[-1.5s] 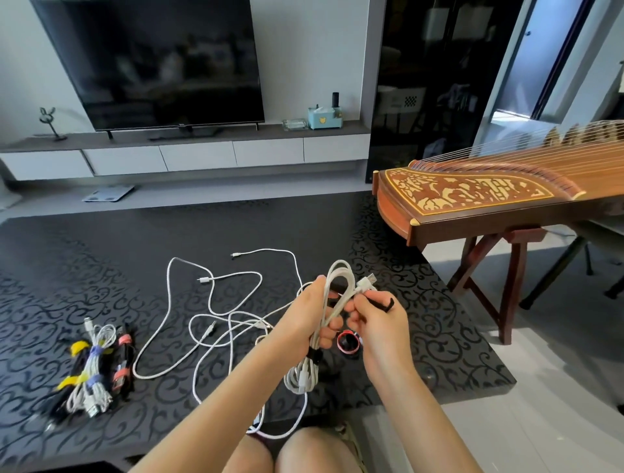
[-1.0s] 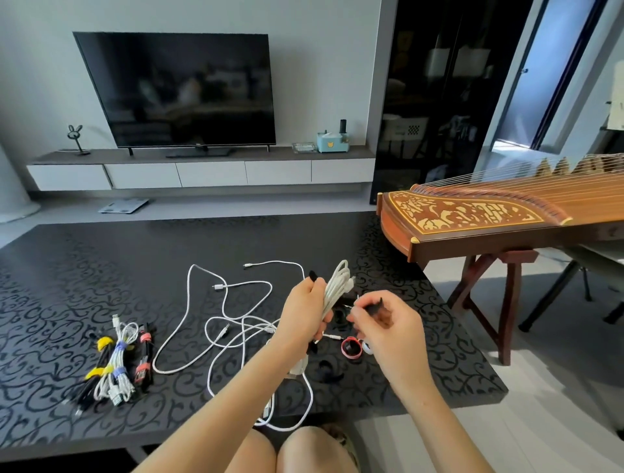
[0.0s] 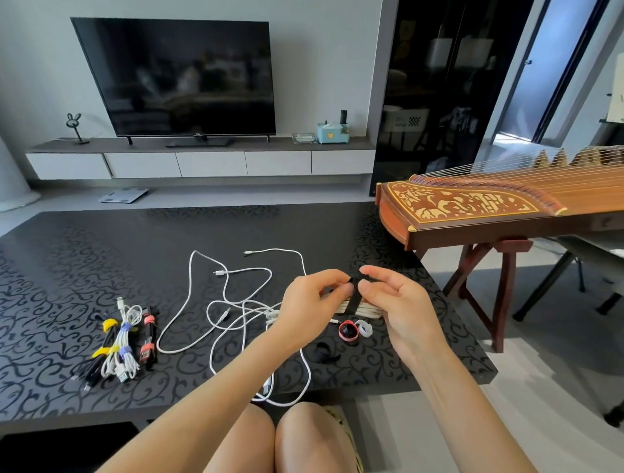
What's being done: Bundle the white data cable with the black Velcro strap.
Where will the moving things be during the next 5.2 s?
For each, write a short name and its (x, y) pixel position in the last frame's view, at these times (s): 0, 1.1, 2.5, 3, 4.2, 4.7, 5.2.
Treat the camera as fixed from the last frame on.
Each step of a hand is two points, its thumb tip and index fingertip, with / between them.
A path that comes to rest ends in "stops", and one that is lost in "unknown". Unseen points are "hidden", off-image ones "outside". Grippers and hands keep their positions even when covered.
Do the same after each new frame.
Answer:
off-white data cable: (339, 308) (332, 315) (303, 357) (315, 342) (345, 298) (346, 284) (355, 284)
black Velcro strap: (353, 295) (346, 299) (341, 312) (338, 309) (330, 312) (332, 299) (336, 301)
left hand: (347, 284)/(351, 286) (339, 289)/(347, 286) (347, 325)/(342, 332) (329, 312)/(340, 326) (319, 306)/(314, 314) (325, 300)/(321, 297) (322, 281)/(322, 294)
right hand: (356, 285)/(358, 269) (346, 293)/(347, 283) (365, 319)/(359, 317) (350, 312)/(349, 329) (347, 316)/(342, 342) (345, 308)/(353, 333) (342, 312)/(327, 325)

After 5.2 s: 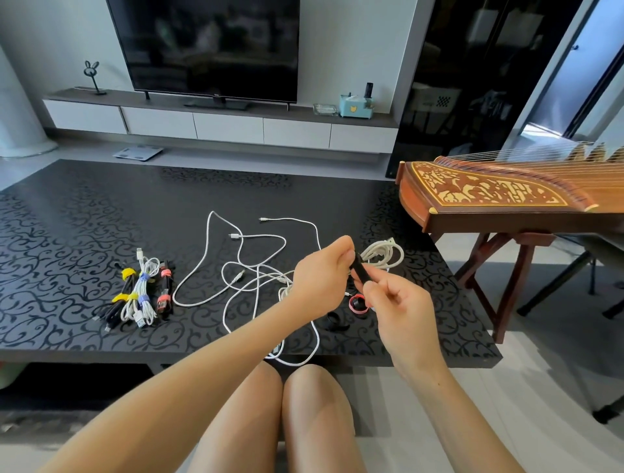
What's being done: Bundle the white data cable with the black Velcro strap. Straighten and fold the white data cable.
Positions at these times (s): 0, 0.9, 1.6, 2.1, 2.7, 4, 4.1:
off-white data cable: (378, 256) (358, 300) (312, 336) (331, 331) (313, 281) (118, 229) (100, 261)
black Velcro strap: (359, 269) (371, 287) (350, 321) (345, 311) (340, 302) hidden hidden
white data cable: (200, 302) (200, 302) (200, 302) (200, 302) (200, 302) (193, 281) (201, 256)
left hand: (345, 250)/(343, 263) (364, 270)/(349, 284) (336, 319)/(342, 323) (353, 310)/(353, 345) (308, 269)/(317, 273) (184, 257)/(175, 269) (195, 250)/(185, 274)
right hand: (365, 281)/(352, 290) (378, 303)/(366, 297) (374, 302)/(343, 273) (371, 308)/(355, 282) (328, 304)/(326, 300) (216, 308)/(215, 305) (231, 273)/(226, 271)

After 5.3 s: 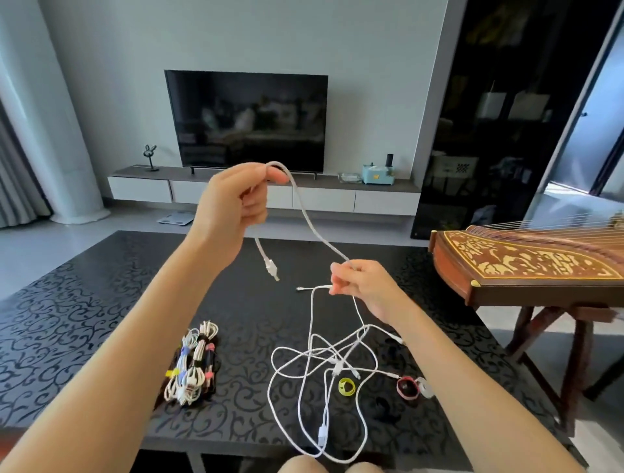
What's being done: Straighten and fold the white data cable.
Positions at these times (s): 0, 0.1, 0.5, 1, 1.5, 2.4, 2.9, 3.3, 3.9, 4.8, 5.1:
white data cable: (341, 256) (328, 242) (298, 98) (313, 256) (326, 314) (278, 310) (278, 300) (295, 323) (317, 314) (238, 334) (294, 385)
left hand: (267, 176)/(284, 184) (254, 181)/(271, 189) (243, 150)/(258, 160) (246, 153)/(247, 167) (279, 178)/(289, 191) (257, 195)/(253, 194) (304, 233)/(314, 261) (319, 282)/(334, 279) (318, 254)/(323, 270) (265, 237)/(244, 231) (327, 264)/(325, 312)
right hand: (329, 267)/(331, 283) (341, 229)/(345, 239) (340, 43)/(354, 43) (309, 204)/(297, 214) (303, 265)/(302, 286) (309, 301)/(307, 313) (325, 228)/(318, 248) (327, 227)/(331, 242) (325, 220)/(325, 236) (371, 367)/(359, 363) (322, 298)/(337, 295)

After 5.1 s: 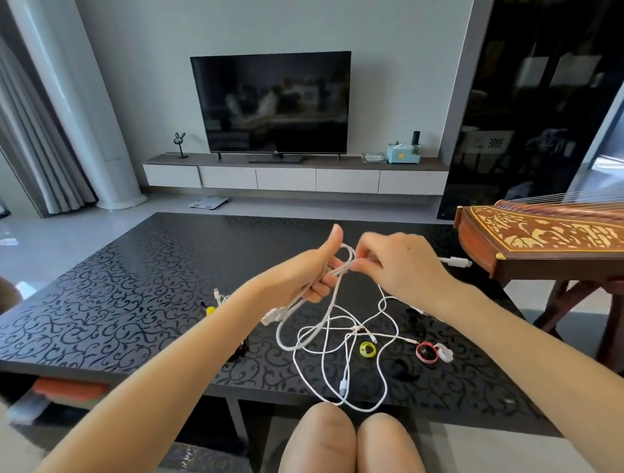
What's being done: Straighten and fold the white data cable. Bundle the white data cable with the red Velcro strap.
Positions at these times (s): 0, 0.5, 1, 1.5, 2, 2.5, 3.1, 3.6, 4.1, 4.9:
white data cable: (317, 297) (324, 301) (332, 298) (336, 318) (373, 354) (344, 333) (393, 317) (401, 313) (430, 305) (402, 312)
red Velcro strap: (426, 352) (426, 352) (426, 352) (426, 352) (427, 351) (427, 350) (422, 308) (458, 314) (466, 316) (443, 315)
left hand: (347, 227)/(346, 274) (344, 283)/(348, 285) (351, 256)/(360, 280) (364, 297)/(368, 300) (388, 340)/(384, 369) (357, 305)/(359, 319) (416, 311)/(410, 318) (414, 319)/(404, 318) (445, 325)/(436, 315) (419, 323)/(415, 331)
right hand: (343, 258)/(357, 257) (354, 251)/(374, 268) (348, 256)/(360, 259) (346, 281)/(345, 255) (383, 339)/(381, 350) (432, 371)/(435, 364) (419, 317)/(416, 317) (467, 318)/(465, 322) (472, 322)/(469, 318) (467, 313)/(451, 305)

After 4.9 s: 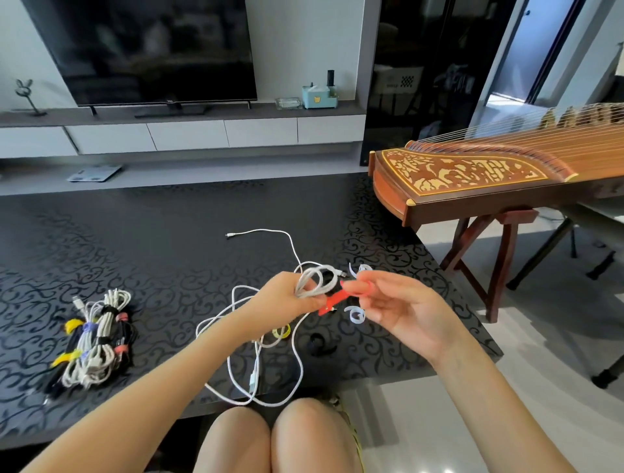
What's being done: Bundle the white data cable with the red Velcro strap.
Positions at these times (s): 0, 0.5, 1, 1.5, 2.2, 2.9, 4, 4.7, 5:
white data cable: (304, 291) (275, 324) (264, 349) (270, 348) (257, 333) (268, 343) (270, 323) (266, 383) (270, 397)
red Velcro strap: (343, 294) (336, 315) (290, 359) (286, 372) (274, 345) (283, 338) (283, 328) (294, 355) (302, 364)
left hand: (325, 300)/(320, 312) (302, 333)/(298, 353) (273, 324)/(290, 362) (272, 319)/(270, 351) (266, 299)/(269, 312) (278, 309)/(285, 320) (264, 321)/(265, 342) (289, 346)/(304, 361) (298, 359)/(316, 366)
right hand: (370, 285)/(353, 277) (358, 275)/(346, 292) (288, 324)/(289, 345) (285, 344)/(291, 358) (293, 328)/(269, 348) (288, 306)/(284, 290) (316, 333)/(304, 350) (298, 341)/(274, 353) (315, 348)/(290, 365)

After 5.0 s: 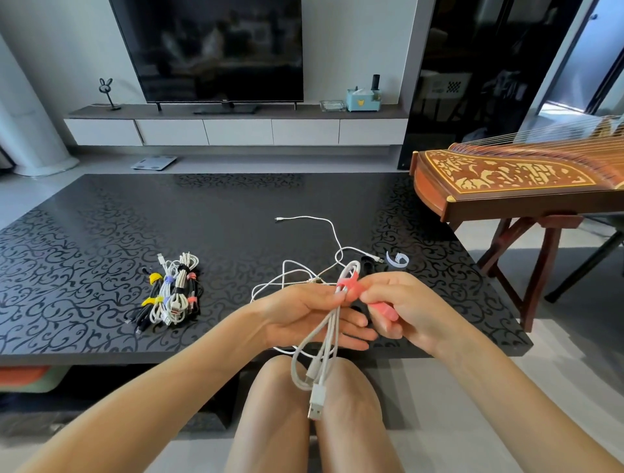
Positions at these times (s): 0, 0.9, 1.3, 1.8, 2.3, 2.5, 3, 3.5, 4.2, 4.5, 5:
white data cable: (330, 327) (339, 308) (354, 288) (339, 276) (345, 269) (343, 266) (340, 263) (323, 295) (313, 282) (328, 278) (323, 325)
red Velcro strap: (363, 295) (358, 311) (353, 302) (345, 278) (340, 283) (342, 279) (341, 274) (343, 273) (336, 271) (342, 277) (337, 302)
left hand: (354, 299)/(368, 306) (347, 306)/(353, 301) (347, 292)/(345, 287) (340, 273)/(338, 275) (328, 273)/(336, 274) (334, 275)/(341, 275) (334, 273)/(332, 278) (337, 263)/(330, 277) (317, 250)/(322, 275) (332, 263)/(340, 284) (338, 312)/(318, 339)
right hand: (365, 298)/(347, 303) (363, 320)/(355, 330) (357, 314)/(347, 320) (351, 284)/(346, 306) (343, 275)/(335, 289) (341, 276)/(344, 295) (348, 279)/(355, 299) (346, 268)/(343, 289) (350, 291)/(338, 301) (351, 296)/(339, 286) (332, 274)/(331, 261)

